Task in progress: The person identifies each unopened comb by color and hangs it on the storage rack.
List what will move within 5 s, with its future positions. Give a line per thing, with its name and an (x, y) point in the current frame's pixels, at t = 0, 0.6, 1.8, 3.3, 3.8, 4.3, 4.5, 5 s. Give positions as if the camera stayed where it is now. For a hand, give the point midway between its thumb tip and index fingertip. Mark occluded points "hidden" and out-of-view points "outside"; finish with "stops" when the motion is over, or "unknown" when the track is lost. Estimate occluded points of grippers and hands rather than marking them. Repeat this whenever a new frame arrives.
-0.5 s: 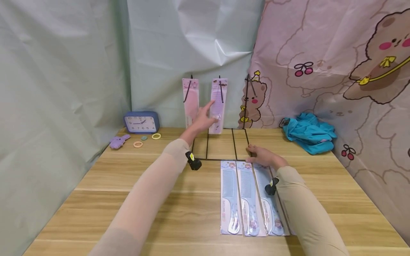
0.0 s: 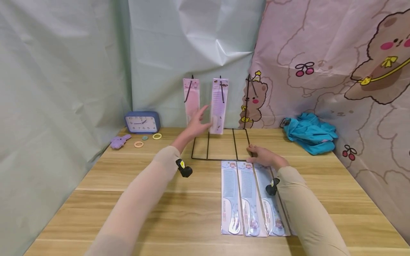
blue comb in packaging: hidden hidden hidden (290, 198) (296, 198) (291, 197) (290, 197) (303, 178)
left hand: (203, 114) (192, 134) (202, 153) stops

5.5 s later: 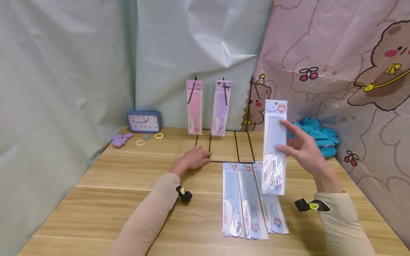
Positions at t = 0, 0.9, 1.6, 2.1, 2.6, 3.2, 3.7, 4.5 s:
blue comb in packaging: (275, 147) (256, 140) (251, 114) (245, 105) stops
blue comb in packaging: (270, 200) (270, 200) (270, 200) (270, 200) (269, 196) (286, 200) (295, 197) (263, 145)
right hand: (273, 134) (254, 128) (249, 106) (253, 124) (257, 173) (279, 179) (284, 179) (263, 132)

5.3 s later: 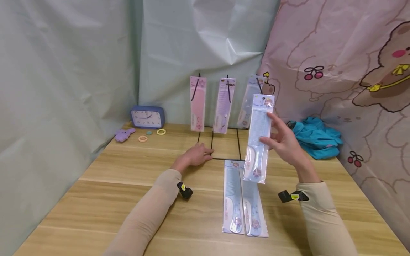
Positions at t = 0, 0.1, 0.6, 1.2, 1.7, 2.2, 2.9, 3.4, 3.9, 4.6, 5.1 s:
blue comb in packaging: (259, 139) (260, 138) (254, 117) (250, 109) (251, 107) (252, 103) stops
blue comb in packaging: (253, 198) (253, 198) (253, 198) (253, 198) (253, 198) (253, 198) (253, 198) (253, 199) (276, 197) (282, 164) (270, 146)
right hand: (258, 125) (258, 125) (252, 109) (248, 102) (247, 104) (246, 112) (248, 150) (244, 175) (264, 180) (276, 149) (266, 135)

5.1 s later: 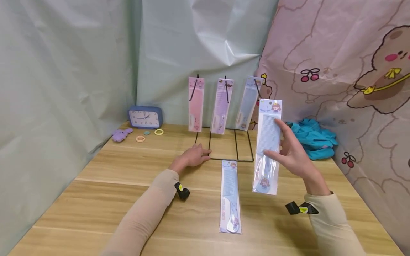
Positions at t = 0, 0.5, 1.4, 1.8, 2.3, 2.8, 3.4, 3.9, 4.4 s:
blue comb in packaging: (268, 146) (258, 139) (253, 116) (250, 111) (248, 110) (249, 105) stops
blue comb in packaging: (230, 196) (230, 196) (230, 196) (230, 196) (230, 196) (230, 196) (230, 196) (231, 196) (246, 204)
right hand: (263, 135) (255, 128) (249, 108) (247, 105) (245, 105) (243, 112) (233, 147) (227, 163) (233, 180)

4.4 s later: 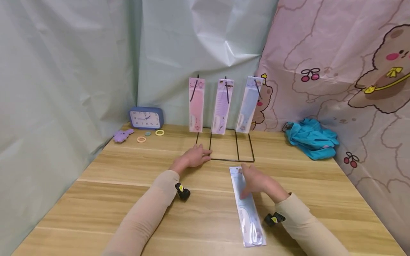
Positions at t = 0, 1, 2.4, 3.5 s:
blue comb in packaging: (247, 204) (255, 143) (252, 115) (250, 110)
right hand: (234, 180) (253, 135) (250, 109) (248, 107)

